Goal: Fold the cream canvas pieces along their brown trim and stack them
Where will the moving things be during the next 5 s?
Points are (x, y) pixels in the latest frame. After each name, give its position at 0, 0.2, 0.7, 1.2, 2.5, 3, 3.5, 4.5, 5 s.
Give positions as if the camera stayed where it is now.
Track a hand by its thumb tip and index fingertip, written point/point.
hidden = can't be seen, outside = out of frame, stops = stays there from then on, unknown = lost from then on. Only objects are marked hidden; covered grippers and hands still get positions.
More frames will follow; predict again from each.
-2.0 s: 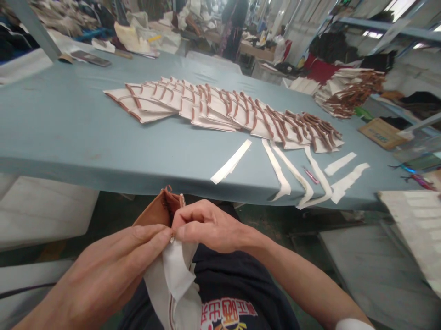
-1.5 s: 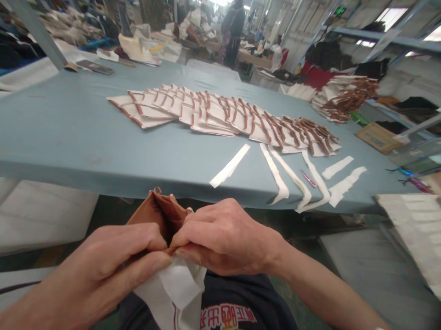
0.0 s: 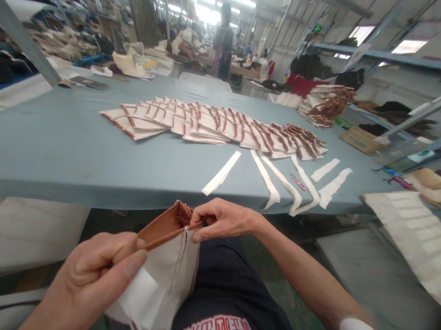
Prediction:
cream canvas pouch with brown lining: (158, 268) (154, 264) (178, 246) (176, 267) (171, 271) (168, 275) (166, 276) (165, 272) (162, 275)
left hand: (141, 248)/(103, 290) (122, 242)/(88, 289) (166, 224)/(173, 229) (175, 229)/(171, 248) (171, 234)/(158, 255) (168, 240)/(159, 260) (168, 239)/(156, 262) (168, 236)/(164, 257) (165, 251)/(174, 258)
right hand: (186, 248)/(192, 234) (179, 238)/(183, 239) (192, 224)/(187, 227) (180, 244)/(191, 233) (178, 237)/(182, 242) (176, 245)/(181, 248) (174, 248)/(181, 247) (174, 241)/(179, 240) (174, 250)/(181, 250)

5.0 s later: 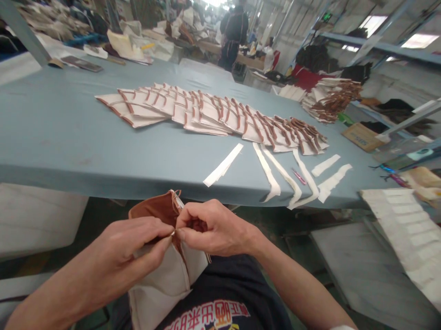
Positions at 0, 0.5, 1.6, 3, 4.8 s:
cream canvas pouch with brown lining: (165, 261) (169, 262) (166, 267) (162, 268) (182, 258)
left hand: (167, 239)/(177, 246) (164, 233)/(163, 247) (172, 238)/(168, 254) (170, 241)/(159, 262) unknown

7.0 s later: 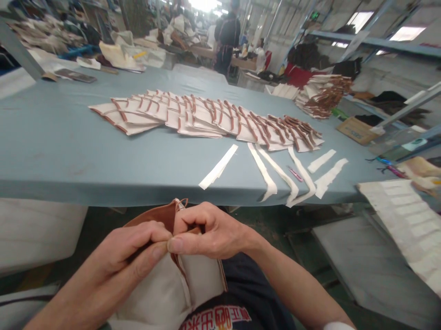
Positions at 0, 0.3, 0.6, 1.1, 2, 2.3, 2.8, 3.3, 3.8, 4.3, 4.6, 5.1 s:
cream canvas pouch with brown lining: (169, 270) (162, 271) (159, 259) (190, 239) (194, 257) (191, 255) (191, 255) (190, 255) (185, 247) (171, 240) (184, 243) (188, 247)
left hand: (168, 242)/(164, 262) (163, 230)/(160, 253) (164, 231)/(140, 261) (153, 228)/(159, 232) (180, 231)/(177, 251) (182, 230)/(180, 246) (182, 229)/(177, 247) (180, 230)/(180, 247) (175, 232)/(174, 244) (176, 228)/(178, 240) (179, 229)/(176, 242) (178, 231)/(176, 250)
right hand: (150, 276)/(190, 246) (162, 244)/(180, 242) (164, 246)/(185, 228) (183, 241)/(197, 227) (179, 251)/(192, 234) (190, 231)/(192, 231) (186, 235)/(195, 234) (183, 237)/(192, 232) (182, 227)/(180, 230) (182, 223)/(182, 226) (179, 231)/(185, 229) (171, 250)/(187, 232)

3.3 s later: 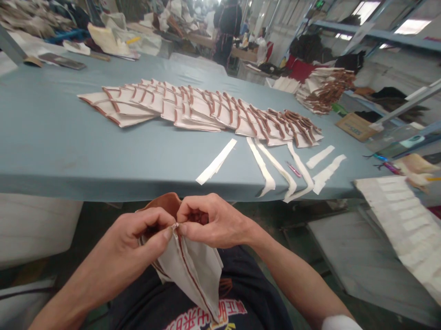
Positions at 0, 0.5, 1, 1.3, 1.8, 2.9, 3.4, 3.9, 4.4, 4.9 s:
cream canvas pouch with brown lining: (183, 253) (178, 245) (164, 238) (177, 241) (181, 245) (176, 239) (168, 249) (168, 259) (166, 270) (168, 268)
left hand: (173, 228)/(173, 245) (168, 230)/(167, 242) (169, 226)/(171, 237) (172, 226)/(169, 240) (171, 229)/(169, 248) (157, 216)/(162, 227) (150, 221)/(159, 236) (153, 225)/(156, 242) (160, 229)/(155, 249) (152, 229)/(151, 241)
right hand: (175, 235)/(186, 230) (174, 224)/(173, 227) (175, 220)/(176, 223) (172, 229)/(178, 226) (162, 250)/(180, 230) (171, 214)/(166, 202) (159, 221)/(157, 222) (163, 220)/(175, 227) (169, 228)/(170, 229) (165, 223)/(167, 227)

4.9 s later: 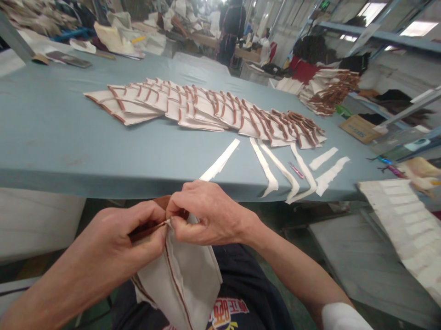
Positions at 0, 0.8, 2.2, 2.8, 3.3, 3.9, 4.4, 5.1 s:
cream canvas pouch with brown lining: (176, 264) (185, 263) (188, 267) (182, 261) (178, 254) (187, 254) (177, 257) (174, 257)
left hand: (160, 226)/(158, 237) (157, 226)/(167, 230) (162, 227)/(169, 234) (171, 232)/(153, 261) (144, 224)/(117, 254) (174, 229)/(174, 239) (170, 228)/(162, 256) (169, 222)/(154, 251)
right hand: (172, 220)/(174, 224) (176, 233)/(187, 225) (184, 232)/(182, 232) (180, 237)/(192, 233) (209, 233)/(217, 222) (178, 255)/(196, 232) (160, 277)/(190, 230) (168, 259)/(185, 234)

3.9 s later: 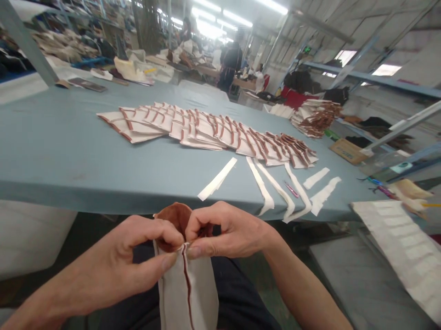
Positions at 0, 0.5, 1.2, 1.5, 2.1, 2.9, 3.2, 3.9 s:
cream canvas pouch with brown lining: (185, 273) (175, 276) (172, 275) (168, 278) (167, 286) (168, 284) stops
left hand: (173, 247)/(173, 258) (171, 246)/(160, 275) (169, 240)/(152, 270) (170, 245)/(150, 275) (164, 249)/(152, 275) (157, 249)/(149, 266) (158, 248)/(153, 265) (147, 253)/(160, 267)
right hand: (178, 272)/(195, 251) (161, 293)/(189, 248) (169, 276)/(184, 252) (165, 277)/(184, 255) (165, 260)/(181, 257) (165, 263)/(179, 253) (176, 253)/(178, 250) (167, 257)/(174, 257)

